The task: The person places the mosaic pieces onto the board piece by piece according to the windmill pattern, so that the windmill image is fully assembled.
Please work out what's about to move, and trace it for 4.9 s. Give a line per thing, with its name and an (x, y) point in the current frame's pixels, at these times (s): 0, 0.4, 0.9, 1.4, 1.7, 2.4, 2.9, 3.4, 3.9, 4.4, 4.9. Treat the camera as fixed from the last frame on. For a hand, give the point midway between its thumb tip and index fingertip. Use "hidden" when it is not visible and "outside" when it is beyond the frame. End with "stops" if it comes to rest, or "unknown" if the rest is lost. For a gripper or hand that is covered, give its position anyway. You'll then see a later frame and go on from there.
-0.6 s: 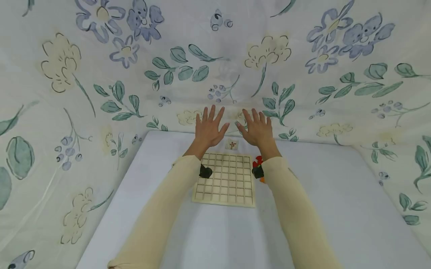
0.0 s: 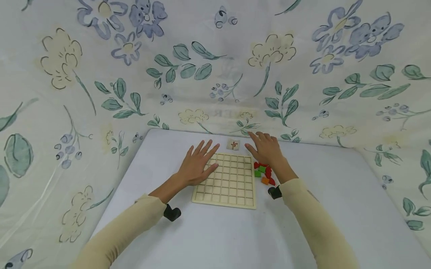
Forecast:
red quarter-circle mosaic piece: hidden hidden (262, 160) (262, 161) (263, 161) (257, 159) (236, 161) (227, 164) stops
left hand: (214, 154) (200, 183) unknown
right hand: (243, 139) (255, 155) (258, 160) (259, 161) (261, 162) (252, 159) (231, 158) (223, 161) (227, 159) (245, 161) (252, 167)

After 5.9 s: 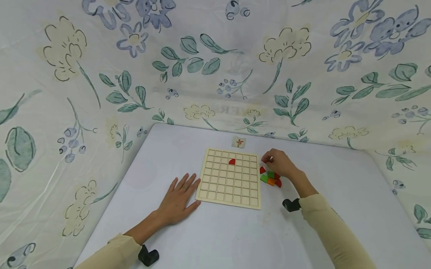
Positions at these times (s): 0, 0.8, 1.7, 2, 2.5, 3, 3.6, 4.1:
red quarter-circle mosaic piece: (269, 161) (249, 158) (233, 166) stops
right hand: (260, 163) (241, 160) (226, 166) (226, 166) (226, 167) (226, 169) (234, 169) (250, 171)

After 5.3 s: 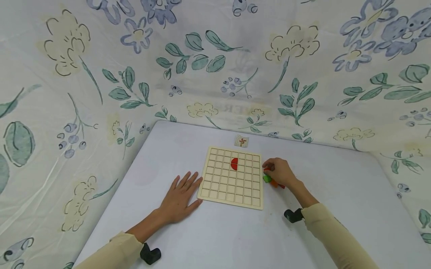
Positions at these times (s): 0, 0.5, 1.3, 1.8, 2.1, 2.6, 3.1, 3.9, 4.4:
red quarter-circle mosaic piece: (267, 169) (268, 171) (260, 166) (246, 167) (242, 168) stops
right hand: (260, 170) (265, 173) (257, 166) (242, 166) (238, 166) (236, 168) (245, 168) (271, 169) (280, 168)

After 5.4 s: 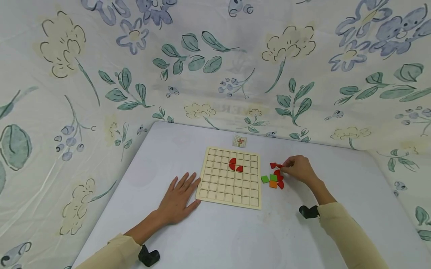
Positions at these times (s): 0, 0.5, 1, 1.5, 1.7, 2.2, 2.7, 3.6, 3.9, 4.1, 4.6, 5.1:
red quarter-circle mosaic piece: (279, 166) (264, 168) (253, 169) (248, 169) stops
right hand: (277, 169) (261, 168) (248, 167) (241, 166) (240, 166) (243, 165) (258, 165) (273, 178) (277, 176) (277, 176) (279, 176) (273, 171)

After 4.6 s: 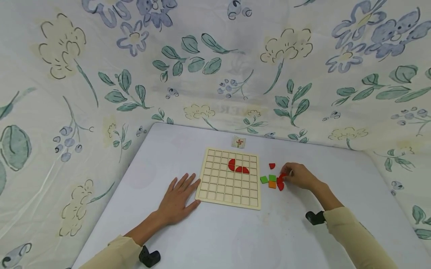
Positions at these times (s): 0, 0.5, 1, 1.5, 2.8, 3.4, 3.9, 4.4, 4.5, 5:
red quarter-circle mosaic piece: (283, 175) (277, 171) (266, 168) (252, 167) (230, 176) stops
right hand: (278, 176) (272, 171) (259, 169) (245, 168) (226, 175) (229, 173) (248, 172) (265, 168) (268, 167) (268, 167)

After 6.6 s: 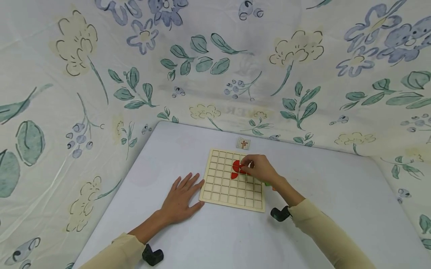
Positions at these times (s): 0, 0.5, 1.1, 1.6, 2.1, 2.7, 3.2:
red quarter-circle mosaic piece: (242, 166) (229, 169) (227, 173) stops
right hand: (237, 167) (226, 170) (222, 173) (222, 173) (222, 174) (237, 172) (259, 174)

